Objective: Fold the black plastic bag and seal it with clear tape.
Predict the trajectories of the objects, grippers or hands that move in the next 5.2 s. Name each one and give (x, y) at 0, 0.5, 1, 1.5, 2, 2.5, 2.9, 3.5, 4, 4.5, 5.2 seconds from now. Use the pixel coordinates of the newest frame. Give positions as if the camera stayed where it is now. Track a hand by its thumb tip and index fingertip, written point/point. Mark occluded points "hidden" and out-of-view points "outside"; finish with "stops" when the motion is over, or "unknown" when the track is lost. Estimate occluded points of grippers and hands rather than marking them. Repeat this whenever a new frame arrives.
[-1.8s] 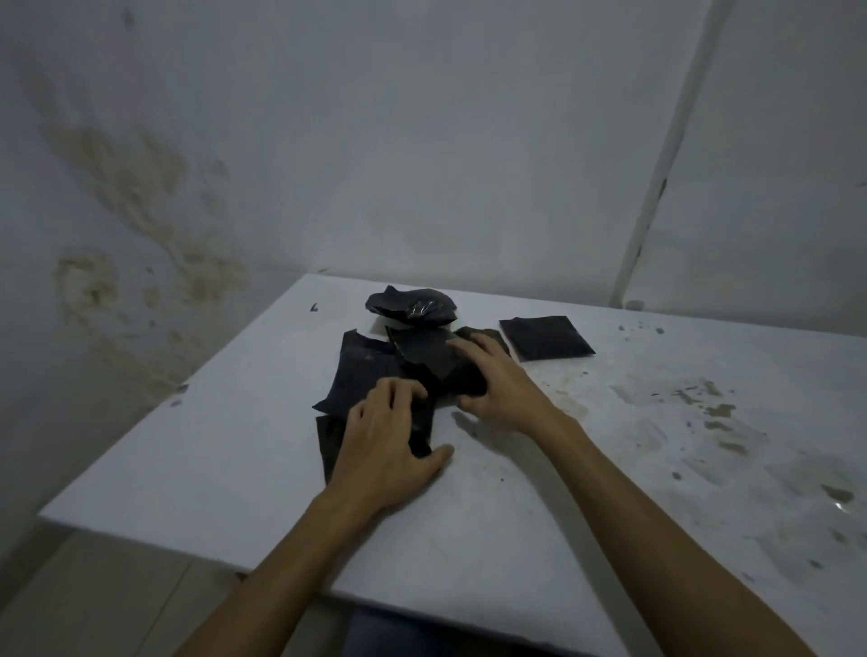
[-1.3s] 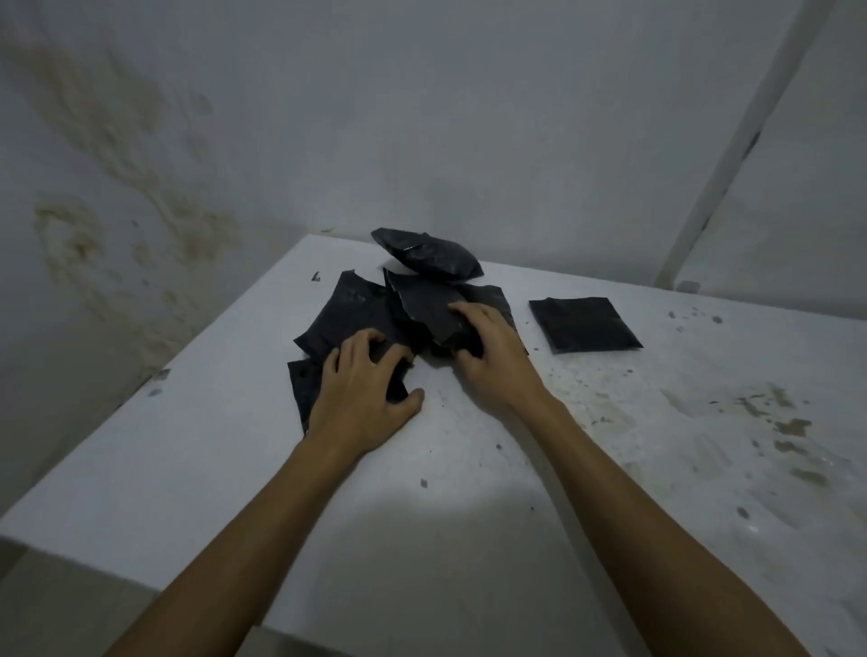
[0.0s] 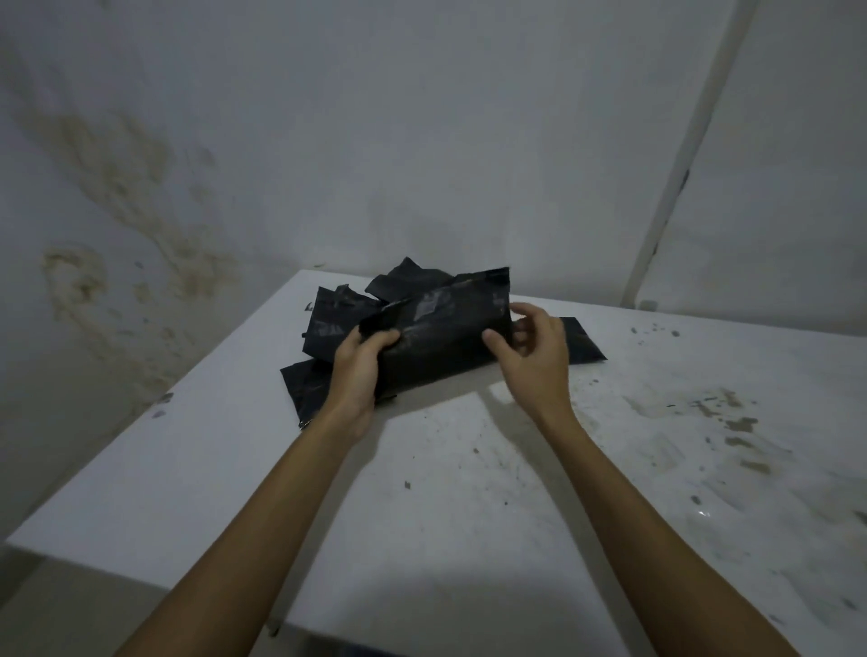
long black plastic bag: (436, 332) (460, 386) (455, 391) (447, 392) (439, 396) (441, 397) (443, 397) (450, 401) (450, 408) (446, 408) (443, 413)
left hand: (395, 329)/(396, 325) (391, 347)/(399, 362) (379, 353)/(388, 371) (366, 349)/(379, 360) (351, 340)/(347, 341) (368, 358)/(379, 381) (364, 357)/(377, 377) (473, 364)/(450, 348) (469, 368)/(446, 368) (453, 394)/(417, 378) (399, 399)/(404, 388)
right hand: (487, 331)/(508, 306) (524, 357)/(522, 354) (529, 356)/(517, 368) (527, 350)/(513, 378) (529, 349)/(512, 379) (529, 350)/(514, 383) (532, 351)/(519, 381) (528, 350)/(521, 385) (468, 386)/(468, 353) (482, 384)/(475, 382) (486, 386)/(480, 389)

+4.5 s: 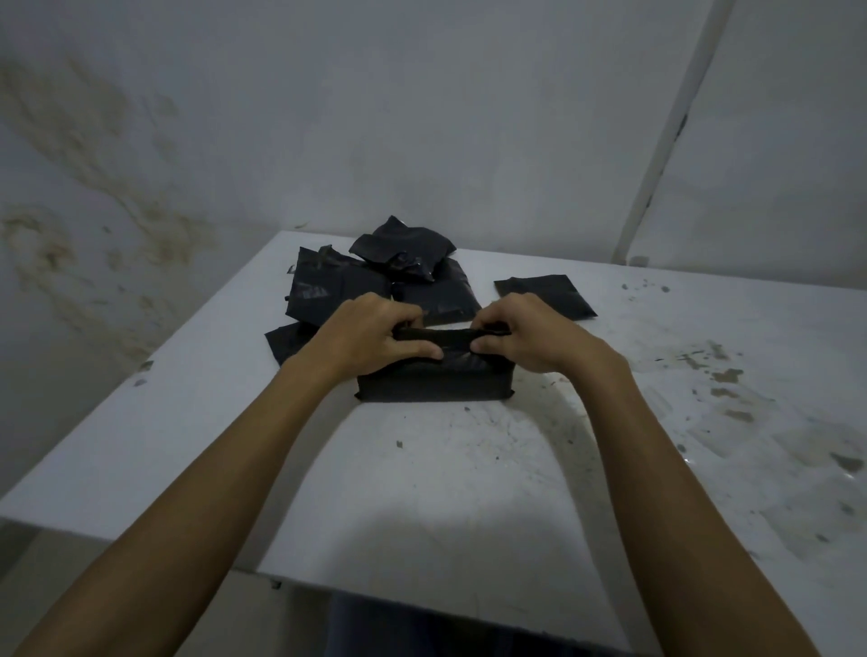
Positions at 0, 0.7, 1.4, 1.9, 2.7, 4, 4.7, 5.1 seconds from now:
long black plastic bag: (436, 367) (433, 372) (429, 409) (427, 410) (433, 407) (445, 435) (453, 432) (448, 425)
left hand: (443, 352)/(406, 338) (388, 359)/(393, 348) (378, 400)/(383, 410) (385, 401)/(382, 413) (389, 415)/(402, 388) (465, 415)/(420, 412) (431, 388)/(457, 352) (427, 405)/(418, 375)
right hand: (472, 342)/(465, 340) (476, 344)/(470, 347) (479, 401)/(487, 424) (480, 406)/(478, 419) (471, 408)/(489, 396) (470, 383)/(476, 372) (442, 442)/(443, 373) (461, 418)/(437, 381)

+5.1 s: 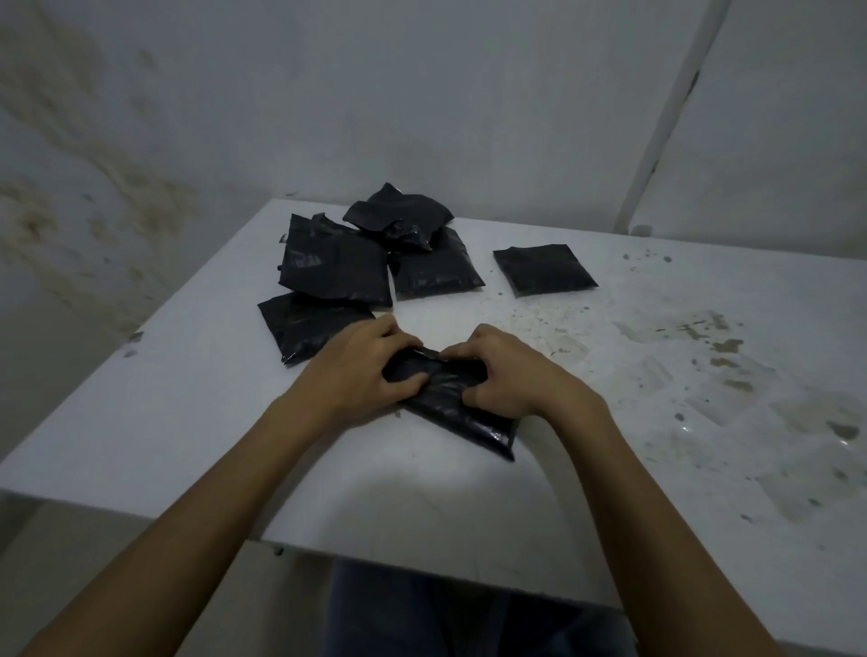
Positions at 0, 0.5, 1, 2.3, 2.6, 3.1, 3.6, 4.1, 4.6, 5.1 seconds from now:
long black plastic bag: (447, 396) (442, 392) (439, 397) (456, 400) (476, 376) (481, 371) (479, 370) (478, 379) (476, 375) (472, 370)
strip of clear tape: (660, 329) (660, 329) (660, 329) (660, 329) (660, 329) (673, 322) (592, 280) (474, 315) (471, 325) (472, 344)
left hand: (426, 375)/(416, 346) (411, 386)/(395, 365) (423, 423)/(390, 375) (447, 447)/(447, 341) (470, 417)/(475, 313) (473, 412)/(474, 311) (472, 412)/(474, 311) (478, 410)/(455, 302) (485, 408)/(453, 321) (488, 407)/(452, 313)
right hand: (460, 388)/(435, 351) (469, 380)/(483, 366) (470, 399)/(490, 367) (461, 351)/(454, 335) (554, 331)/(557, 323) (648, 327)/(638, 338) (593, 267)/(589, 272) (482, 349)/(479, 329) (486, 328)/(476, 335) (491, 365)/(496, 348)

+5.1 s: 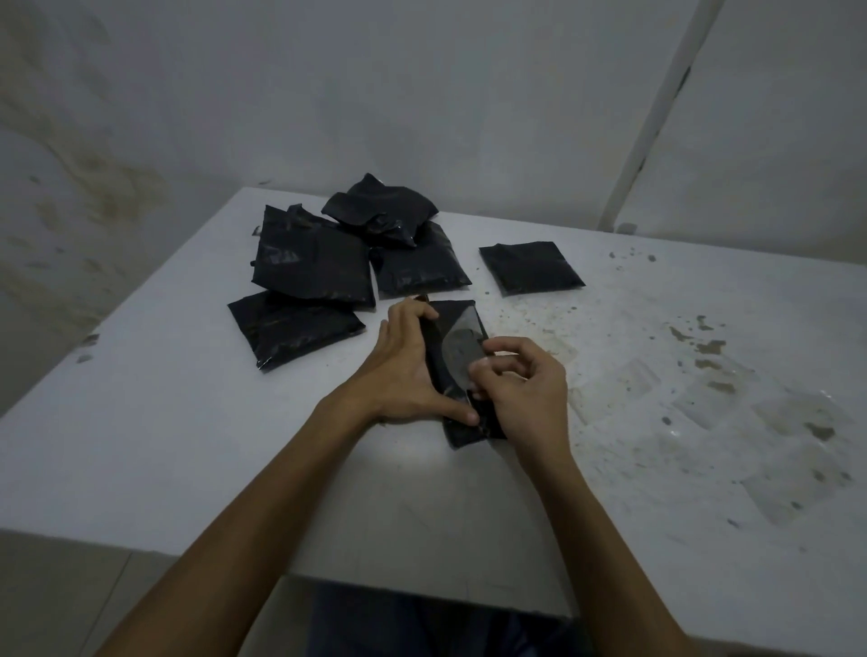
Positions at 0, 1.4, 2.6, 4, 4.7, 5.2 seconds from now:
long black plastic bag: (461, 375) (477, 382) (491, 392) (490, 402) (492, 407) (497, 408)
strip of clear tape: (462, 350) (466, 339) (468, 325) (502, 307) (514, 371) (496, 364)
left hand: (477, 415)/(440, 315) (445, 280)/(444, 304) (455, 281)/(450, 311) (445, 306)/(463, 293) (497, 384)/(480, 324) (500, 394)/(465, 304)
right hand: (480, 370)/(486, 353) (468, 362)/(494, 335) (472, 252)/(465, 281) (535, 232)/(514, 261) (520, 293)/(514, 313) (477, 303)/(477, 331)

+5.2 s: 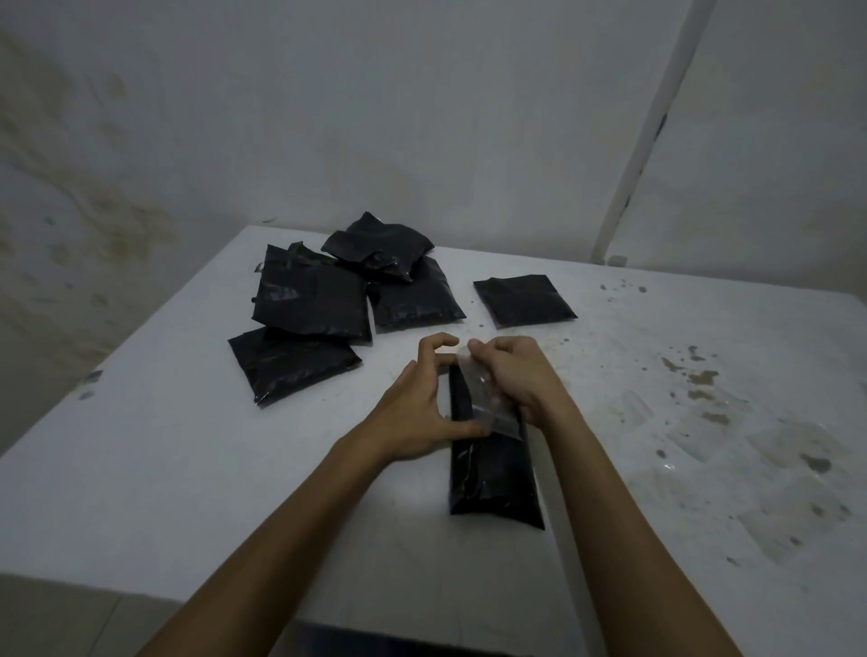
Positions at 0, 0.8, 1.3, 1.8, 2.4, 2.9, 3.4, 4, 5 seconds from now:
long black plastic bag: (490, 442) (493, 445) (495, 444) (501, 446) (506, 449) (510, 451) (515, 448) stops
strip of clear tape: (488, 398) (485, 404) (484, 402) (486, 404) (498, 408) (505, 398) (503, 410) stops
left hand: (493, 428)/(457, 339) (492, 433)/(454, 330) (494, 431)/(460, 353) (499, 424)/(468, 365) (506, 428)/(470, 364) (507, 428)/(470, 365) (509, 432)/(470, 367) (511, 432)/(469, 369) (505, 444)/(471, 369)
right hand: (470, 337)/(471, 365) (472, 351)/(485, 377) (470, 353)/(486, 375) (461, 360)/(488, 366) (456, 363)/(488, 349) (484, 371)/(491, 348) (495, 401)/(506, 378) (492, 409)/(508, 385) (489, 418)/(509, 390)

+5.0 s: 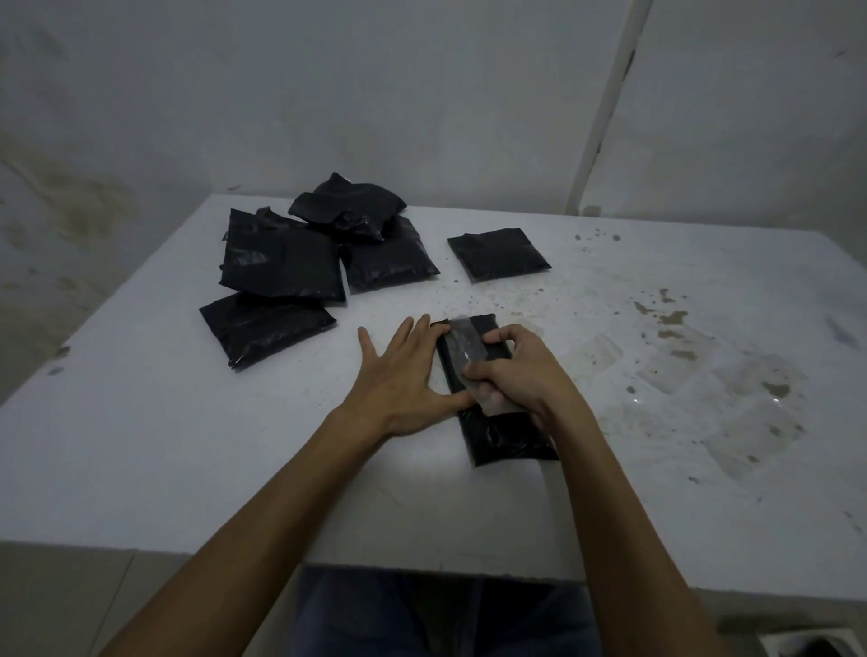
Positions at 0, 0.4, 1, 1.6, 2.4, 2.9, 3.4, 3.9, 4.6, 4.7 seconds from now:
long black plastic bag: (493, 390) (492, 391) (497, 394) (493, 392) (497, 396) (501, 399) (499, 397) (499, 394) (471, 370) (457, 369)
strip of clear tape: (480, 363) (478, 366) (484, 370) (483, 364) (486, 371) (488, 381) (491, 387) (493, 387) (463, 368) (449, 369)
left hand: (479, 389)/(446, 322) (481, 391)/(446, 322) (460, 336)/(452, 333) (472, 405)/(464, 364) (500, 433)/(471, 358) (516, 443)/(474, 359) (525, 462)/(472, 359) (524, 466)/(475, 360) (451, 357)/(413, 324) (438, 365)/(414, 308)
right hand: (463, 367)/(483, 339) (466, 371)/(484, 339) (467, 376)/(487, 344) (470, 375)/(489, 345) (483, 386)/(495, 349) (499, 422)/(519, 355) (501, 435)/(519, 362) (500, 450)/(520, 361) (511, 410)/(499, 332) (502, 402)/(487, 327)

